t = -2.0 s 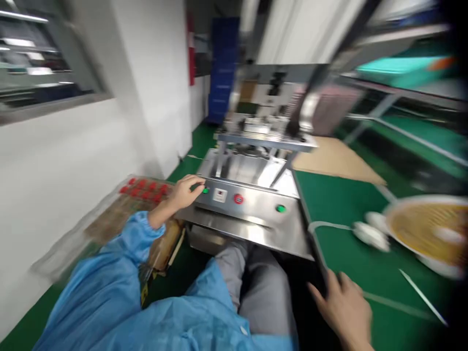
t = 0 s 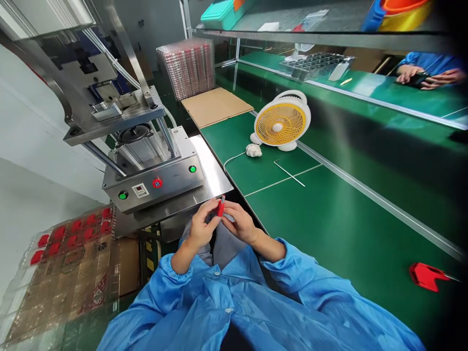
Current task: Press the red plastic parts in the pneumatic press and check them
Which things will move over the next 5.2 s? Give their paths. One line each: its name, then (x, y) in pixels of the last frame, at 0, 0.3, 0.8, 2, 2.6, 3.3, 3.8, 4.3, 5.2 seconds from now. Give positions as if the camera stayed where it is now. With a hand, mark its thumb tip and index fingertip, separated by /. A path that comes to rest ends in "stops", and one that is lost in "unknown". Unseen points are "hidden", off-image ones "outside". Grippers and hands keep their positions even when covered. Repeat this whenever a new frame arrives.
red plastic part with metal pin: (221, 208) (219, 206) (175, 178) (108, 109) (109, 106) (104, 111) stops
left hand: (218, 218)/(218, 205) (218, 215)/(217, 203) (174, 188)/(175, 177) (105, 112)/(108, 108) (99, 105)/(91, 97) (123, 199)/(120, 196) (119, 210)/(127, 208) (120, 212)/(127, 208) (122, 211)/(128, 209)
right hand: (223, 217)/(220, 210) (224, 215)/(220, 207) (227, 212)/(223, 204) (223, 215)/(219, 206) (224, 214)/(219, 205) (195, 172)/(200, 165) (200, 186)/(203, 184) (260, 185)/(260, 185) (253, 191)/(253, 190)

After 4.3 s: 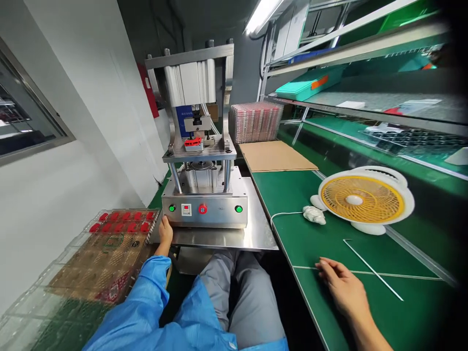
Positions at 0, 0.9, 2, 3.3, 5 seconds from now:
red plastic part with metal pin: (193, 142) (193, 142) (193, 142) (197, 142) (140, 240)
left hand: (163, 217)/(167, 216) (165, 217)/(169, 217) (172, 191)/(166, 182) (195, 147)/(194, 146) (138, 244)/(147, 239)
right hand: (320, 261)/(318, 260) (307, 263)/(305, 262) stops

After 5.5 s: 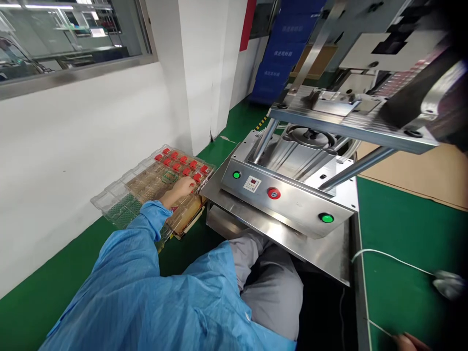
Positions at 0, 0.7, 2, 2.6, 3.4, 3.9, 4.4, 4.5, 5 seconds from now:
red plastic part with metal pin: hidden hidden outside (387, 342) (378, 199) (349, 86) (348, 81) (349, 80) (333, 88)
left hand: (191, 186)/(197, 187) (269, 295)/(264, 295) (323, 313)/(324, 301) (337, 318)/(351, 308) (346, 205)/(354, 188) (340, 89)/(338, 87) (343, 86)/(340, 83) (343, 87)/(341, 83) (250, 155)/(245, 142)

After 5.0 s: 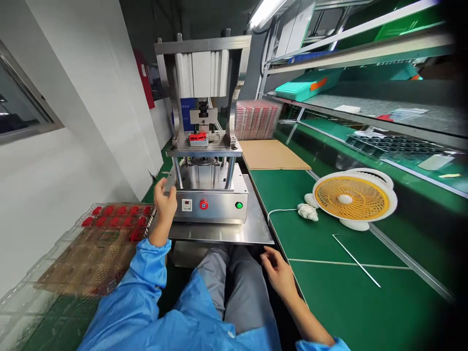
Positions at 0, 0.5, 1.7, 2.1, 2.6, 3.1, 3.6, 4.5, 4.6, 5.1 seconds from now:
left hand: (172, 187)/(165, 179) (173, 203)/(168, 199) (165, 214)/(168, 215) stops
right hand: (264, 255)/(264, 248) (239, 205)/(243, 200) (291, 244)/(289, 244) stops

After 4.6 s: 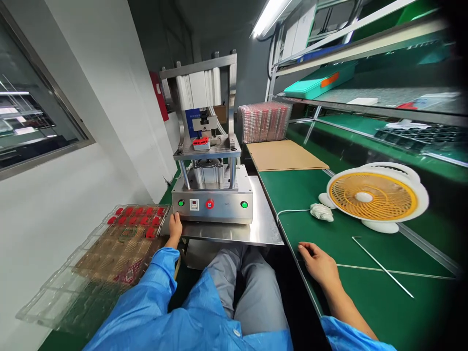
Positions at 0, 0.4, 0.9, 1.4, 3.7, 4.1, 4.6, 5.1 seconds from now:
red plastic part with metal pin: (201, 141) (201, 141) (204, 141) (205, 139) hidden (141, 229) stops

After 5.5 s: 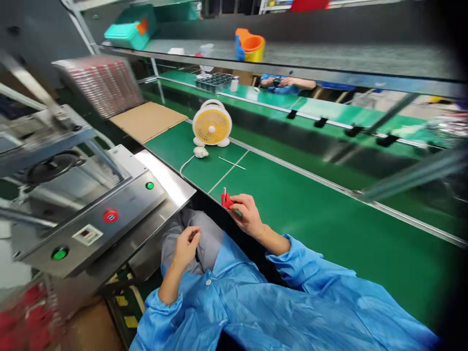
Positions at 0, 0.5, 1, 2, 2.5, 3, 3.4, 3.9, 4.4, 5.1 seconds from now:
red plastic part with metal pin: (227, 201) (196, 211) (195, 210) outside outside outside stops
left hand: (199, 233)/(201, 228) (198, 221)/(198, 208) (195, 220)/(193, 204) outside outside outside (58, 266)/(24, 285) (61, 263)/(49, 265) (62, 282)/(74, 272) (62, 281)/(73, 274)
right hand: (229, 209)/(229, 209) (201, 217)/(197, 217) (198, 217)/(195, 212) (199, 211)/(195, 199) (199, 212)/(193, 201) (198, 209)/(196, 198) (174, 201)/(175, 190) (151, 190)/(154, 186) (205, 182)/(206, 183) (212, 185)/(211, 186)

